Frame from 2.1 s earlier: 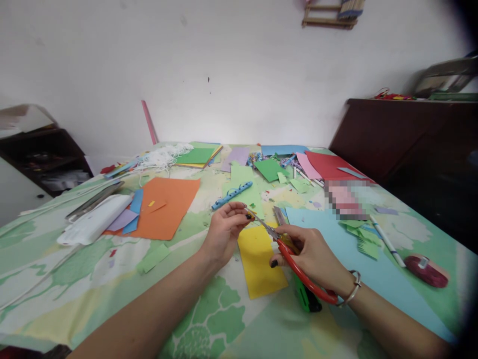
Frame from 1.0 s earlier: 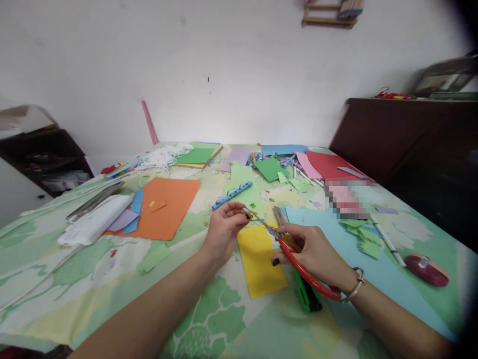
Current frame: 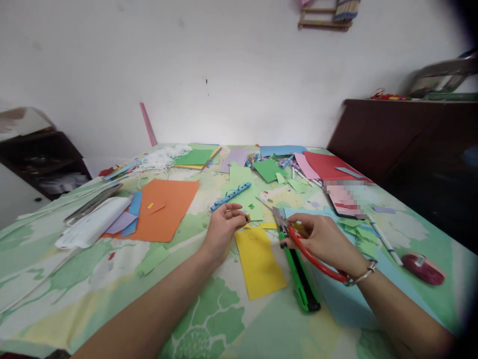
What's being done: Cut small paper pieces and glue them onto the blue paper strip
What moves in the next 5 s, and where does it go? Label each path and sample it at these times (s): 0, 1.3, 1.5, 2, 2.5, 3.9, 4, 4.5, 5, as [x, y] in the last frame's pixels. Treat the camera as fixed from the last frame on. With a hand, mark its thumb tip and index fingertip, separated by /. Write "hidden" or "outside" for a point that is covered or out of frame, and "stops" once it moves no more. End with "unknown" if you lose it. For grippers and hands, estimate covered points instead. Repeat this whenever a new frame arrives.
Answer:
scissors with red and yellow handles: [297, 237] [307, 221] stops
decorated blue paper strip: [231, 196] [231, 196] [231, 196] [231, 196] [231, 196] [231, 196] [231, 196] [235, 192] [250, 198]
small yellow paper piece: [247, 217] [273, 240] [273, 239] [275, 241] [274, 240] [271, 239] [271, 239] [278, 227] [286, 213]
left hand: [250, 217]/[242, 207] [274, 240]/[265, 226] [274, 239]/[265, 226] [274, 243]/[269, 230] [274, 242]/[268, 228] [271, 241]/[265, 229] [269, 239]/[264, 229] [232, 199]/[231, 190] [251, 203]/[248, 202]
right hand: [286, 238]/[286, 228] [277, 240]/[269, 235] [277, 239]/[269, 235] [280, 243]/[272, 237] [277, 241]/[271, 237] [276, 240]/[274, 242] [276, 239]/[274, 241] [280, 228]/[279, 230] [291, 215]/[289, 216]

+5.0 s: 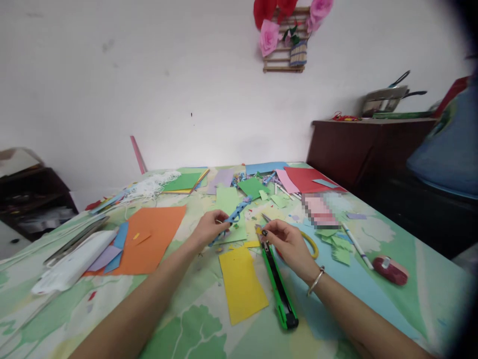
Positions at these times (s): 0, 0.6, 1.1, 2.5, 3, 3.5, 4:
decorated blue paper strip: [231, 219] [236, 243] [242, 253] [234, 262] [235, 263] [230, 259] [222, 253]
small yellow paper piece: [261, 230] [246, 226] [254, 232] [246, 244] [243, 244] [238, 238] [229, 231]
left hand: [231, 223]/[230, 223] [243, 250]/[242, 241] [246, 260]/[250, 247] [243, 244]/[247, 244] [244, 243]/[247, 251] [236, 240]/[239, 245] [227, 235]/[231, 237]
right hand: [264, 232]/[264, 233] [250, 225]/[252, 226] [255, 230]/[259, 231] [250, 241]/[252, 244] [249, 243]/[254, 249] [271, 225]/[270, 225] [334, 211]/[332, 212]

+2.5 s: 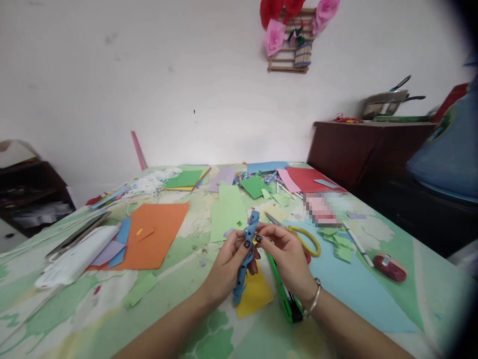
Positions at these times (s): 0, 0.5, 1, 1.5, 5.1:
decorated blue paper strip: [246, 256] [247, 258] [241, 254] [233, 248] [228, 250]
small yellow paper piece: [255, 240] [252, 240] [245, 235] [237, 228] [235, 231]
left hand: [252, 240]/[255, 241] [253, 240]/[255, 247] [244, 236]/[247, 241] [236, 231]/[239, 233] [233, 234]/[235, 238]
right hand: [259, 237]/[261, 240] [258, 239]/[263, 245] [278, 223]/[277, 222] [338, 210]/[336, 211] [434, 284]/[426, 315]

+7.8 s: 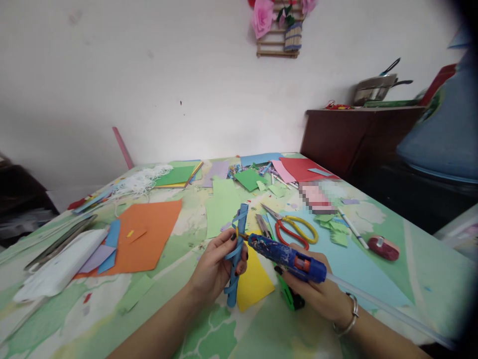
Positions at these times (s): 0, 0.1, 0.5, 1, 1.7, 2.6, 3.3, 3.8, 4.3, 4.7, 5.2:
blue hot glue gun: [289, 258] [289, 258] [289, 258] [289, 259] [290, 260] [290, 264] [416, 249] [423, 269] [389, 238] [395, 245] [395, 245]
small yellow paper piece: [238, 232] [237, 233] [237, 232] [237, 232] [237, 233] [234, 229] [247, 232] [249, 237] [248, 234] [246, 233] [250, 238]
left hand: [239, 238]/[239, 239] [239, 238]/[239, 239] [240, 238]/[241, 239] [240, 238]/[241, 240] [240, 239]/[242, 239] [236, 234]/[239, 236] [244, 235]/[246, 237] [247, 238]/[247, 239] [245, 236]/[247, 240] [243, 236]/[245, 239] [249, 240]/[253, 241]
right hand: [282, 270]/[289, 274] [283, 270]/[290, 274] [283, 270]/[289, 274] [283, 271]/[291, 275] [282, 272]/[291, 275] [286, 270]/[282, 263] [416, 255]/[441, 269] [413, 275]/[442, 295] [382, 237]/[399, 251] [255, 242]/[256, 230] [252, 241]/[251, 242]

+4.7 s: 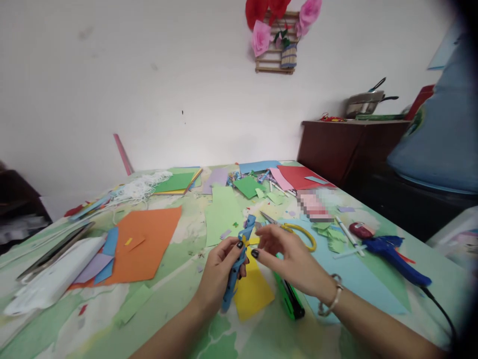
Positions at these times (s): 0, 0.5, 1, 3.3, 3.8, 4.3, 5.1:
decorated blue paper strip: [238, 261] [243, 260] [244, 261] [224, 240] [220, 245] [225, 247] [229, 248]
left hand: [243, 244]/[245, 247] [249, 248]/[253, 249] [250, 249]/[254, 248] [229, 234]/[227, 231] [223, 242]/[224, 236] [232, 238]/[229, 235] [236, 242]/[234, 235]
right hand: [255, 251]/[256, 238] [252, 249]/[252, 251] [253, 250]/[253, 253] unknown

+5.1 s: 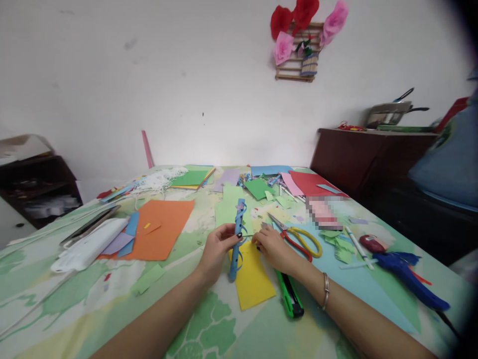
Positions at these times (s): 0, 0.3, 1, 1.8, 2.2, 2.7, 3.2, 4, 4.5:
decorated blue paper strip: [237, 240] [228, 234] [221, 227] [229, 232] [233, 236] [239, 240] stops
left hand: [243, 236]/[242, 230] [234, 229]/[232, 224] [226, 224]/[222, 218] [233, 228]/[229, 221] [240, 233]/[235, 224] [245, 242]/[241, 228] [246, 240]/[243, 228] [243, 230]/[244, 225] [245, 234]/[247, 226]
right hand: [263, 244]/[254, 245] [270, 237]/[263, 237] [291, 232]/[287, 231] [237, 220]/[238, 218] [245, 219]/[244, 217] [244, 231]/[244, 230] [245, 232]/[245, 233] [246, 230]/[244, 231] [249, 232]/[247, 233]

